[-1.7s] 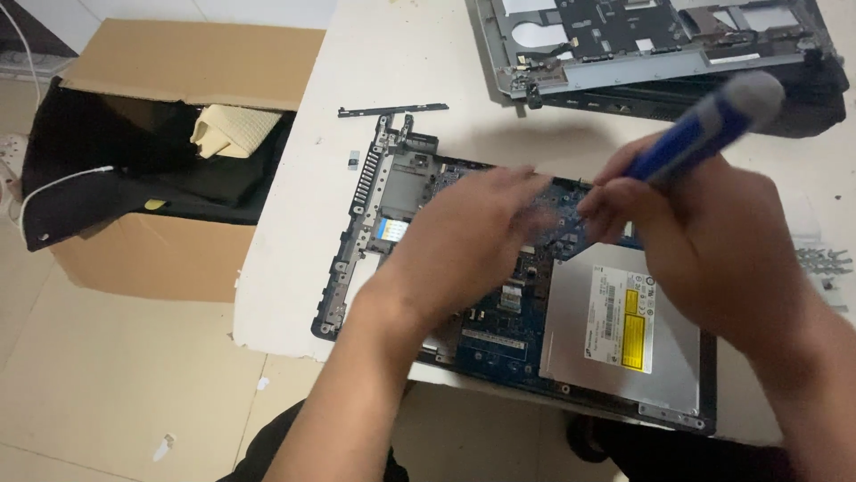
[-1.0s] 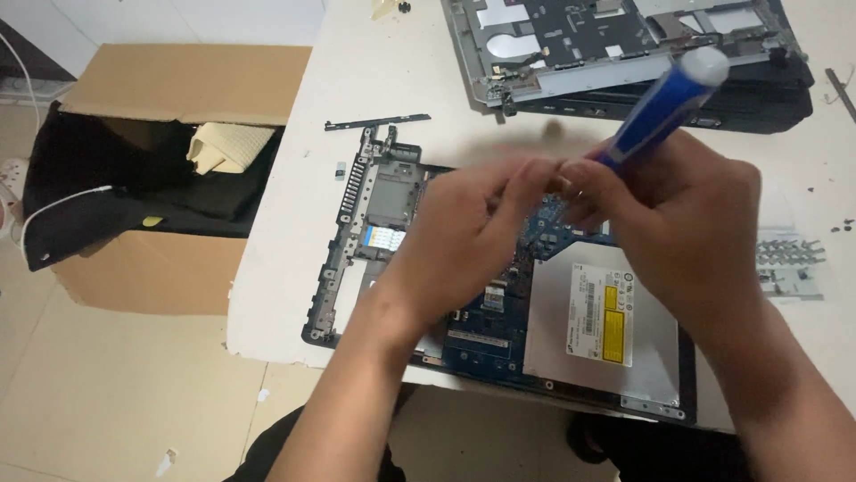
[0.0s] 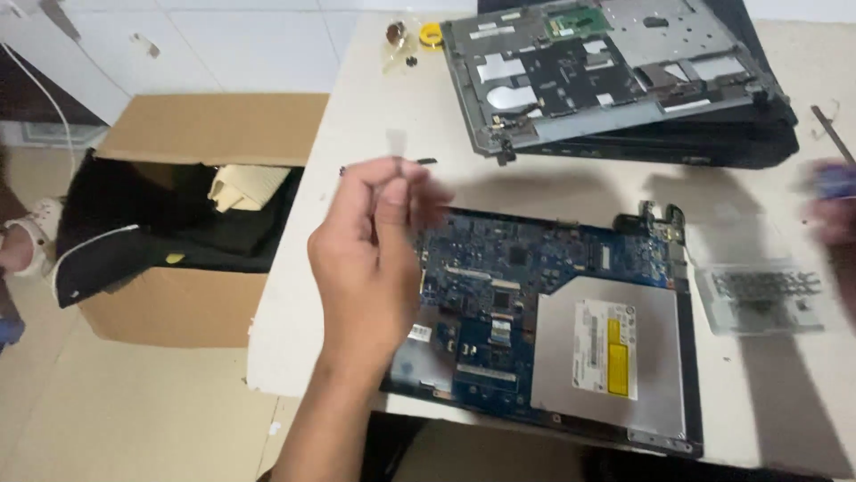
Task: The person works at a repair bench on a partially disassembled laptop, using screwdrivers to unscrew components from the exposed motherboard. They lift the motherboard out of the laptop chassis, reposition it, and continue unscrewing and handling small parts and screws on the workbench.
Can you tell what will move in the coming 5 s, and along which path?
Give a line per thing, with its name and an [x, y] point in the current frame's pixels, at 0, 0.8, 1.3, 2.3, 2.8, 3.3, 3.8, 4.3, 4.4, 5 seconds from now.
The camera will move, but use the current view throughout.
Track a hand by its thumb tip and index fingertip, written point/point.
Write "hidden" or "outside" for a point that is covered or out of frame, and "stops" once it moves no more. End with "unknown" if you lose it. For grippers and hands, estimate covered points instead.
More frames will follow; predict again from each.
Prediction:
blue screwdriver with grey cap: [829, 181] [573, 248] [583, 239] [591, 230] [692, 200] [659, 205] [645, 213] [667, 212] [664, 215] [651, 206]
tiny dark screw: hidden [380, 202] [382, 197] [408, 198] [565, 264] [542, 280] [528, 284] [562, 265] [541, 290] hidden
left hand: [406, 183]/[431, 176] [432, 198]/[433, 206] [442, 198]/[429, 205] [471, 200]/[464, 210] [506, 289]/[509, 232] [515, 305]/[518, 252] stops
right hand: outside [604, 259]/[583, 229] [616, 254]/[593, 218] [615, 251]/[618, 206] [712, 171]/[764, 125] [639, 195]/[717, 125] [638, 197]/[698, 128] [708, 175]/[710, 126] [712, 172]/[702, 134] [693, 176]/[678, 126]

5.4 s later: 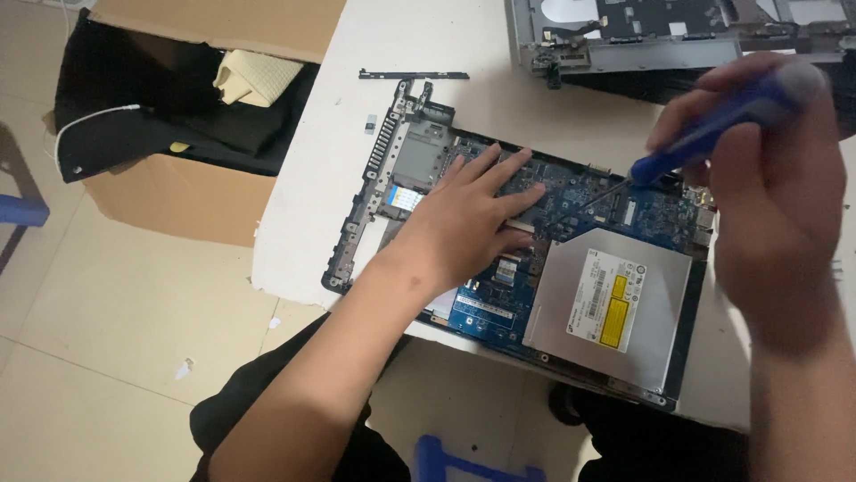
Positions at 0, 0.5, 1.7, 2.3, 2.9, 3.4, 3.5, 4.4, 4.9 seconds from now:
blue screwdriver with grey cap: [679, 153] [640, 163] [633, 158] [652, 155] [662, 129] [651, 114] [659, 115] [672, 158] [679, 128]
left hand: [531, 241]/[543, 185] [529, 243]/[544, 188] [530, 241]/[545, 188] [561, 213]/[566, 143] [751, 137]/[727, 82] [684, 125]/[741, 79] [667, 123]/[751, 82] [710, 162]/[832, 105] [687, 134]/[826, 86]
right hand: [739, 128]/[718, 77] [657, 172]/[685, 73] [643, 165]/[687, 78] [635, 170]/[706, 80] [663, 154]/[690, 115] [626, 196]/[617, 144] [619, 200]/[622, 144] [631, 200]/[642, 164] [621, 198]/[634, 145]

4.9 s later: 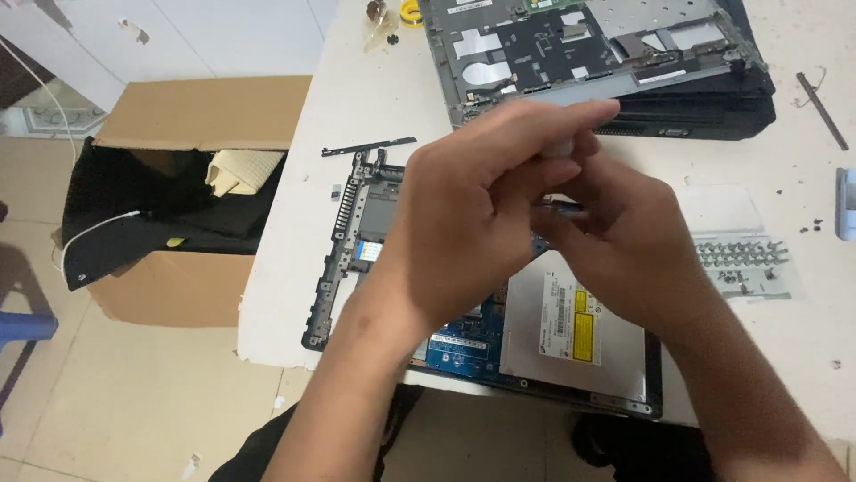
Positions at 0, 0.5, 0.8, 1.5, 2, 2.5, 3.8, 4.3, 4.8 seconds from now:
blue screwdriver with grey cap: [552, 153] [548, 160] [537, 164] [529, 161] [528, 167] [528, 173] [553, 171] [563, 180] [548, 173]
left hand: [548, 156]/[611, 105] [581, 160]/[601, 111] [531, 161]/[584, 111] [543, 164]/[579, 113] [554, 168]/[602, 144] [576, 157]/[595, 112] [598, 174]/[600, 116] [564, 199]/[598, 143] [560, 197]/[554, 136]
right hand: [538, 217]/[535, 172] [537, 208]/[543, 181] [531, 214]/[542, 168] [523, 210]/[537, 180] [534, 202]/[545, 171] [533, 205]/[524, 180] [540, 209]/[538, 190] [546, 234]/[542, 218] [512, 222]/[539, 193]

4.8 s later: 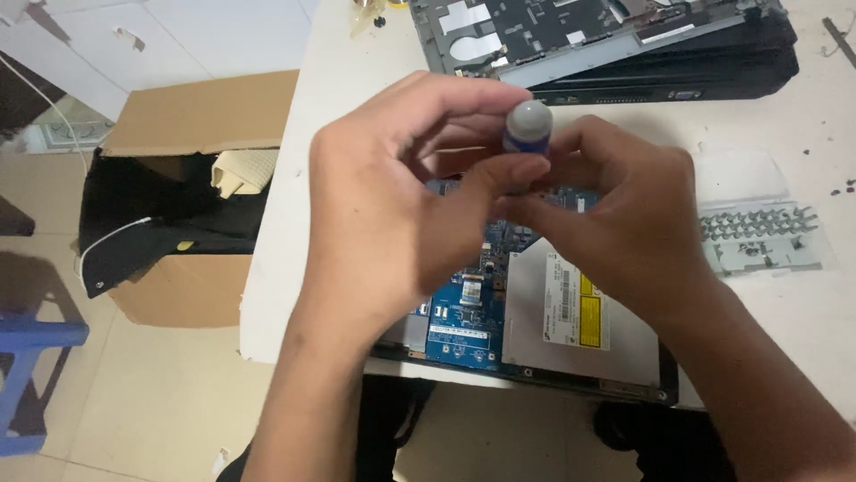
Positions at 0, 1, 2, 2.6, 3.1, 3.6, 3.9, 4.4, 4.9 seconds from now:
blue screwdriver with grey cap: [524, 150] [546, 159] [786, 98] [777, 137] [803, 139] outside outside outside outside
left hand: [534, 175]/[519, 106] [498, 159]/[540, 83] [503, 263]/[489, 204] [512, 272]/[495, 202] [507, 287]/[493, 212] [527, 256]/[509, 209] [712, 236]/[710, 209] outside/[843, 184] [825, 189]/[852, 190]
right hand: [494, 207]/[521, 172] [520, 211]/[546, 162] [798, 78]/[788, 76] [834, 89]/[812, 84] [851, 113]/[846, 84] outside outside outside outside

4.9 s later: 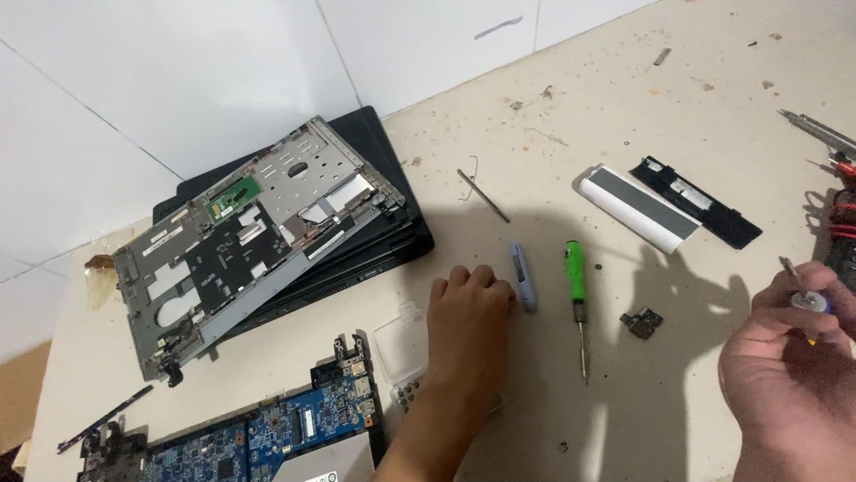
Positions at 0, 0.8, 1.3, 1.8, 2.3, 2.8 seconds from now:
blue screwdriver with grey cap: [807, 300] [544, 283] [308, 383] [333, 386] [237, 423] [216, 460]
tiny dark screw: hidden hidden outside outside [78, 449] [55, 476]
left hand: [489, 311]/[506, 304] [324, 431]/[322, 413] outside outside outside/[58, 470] outside
right hand: [827, 300]/[842, 301] [548, 255]/[625, 232] [308, 354]/[314, 312] [339, 364]/[339, 348] [253, 410]/[265, 413] [233, 456]/[246, 444]

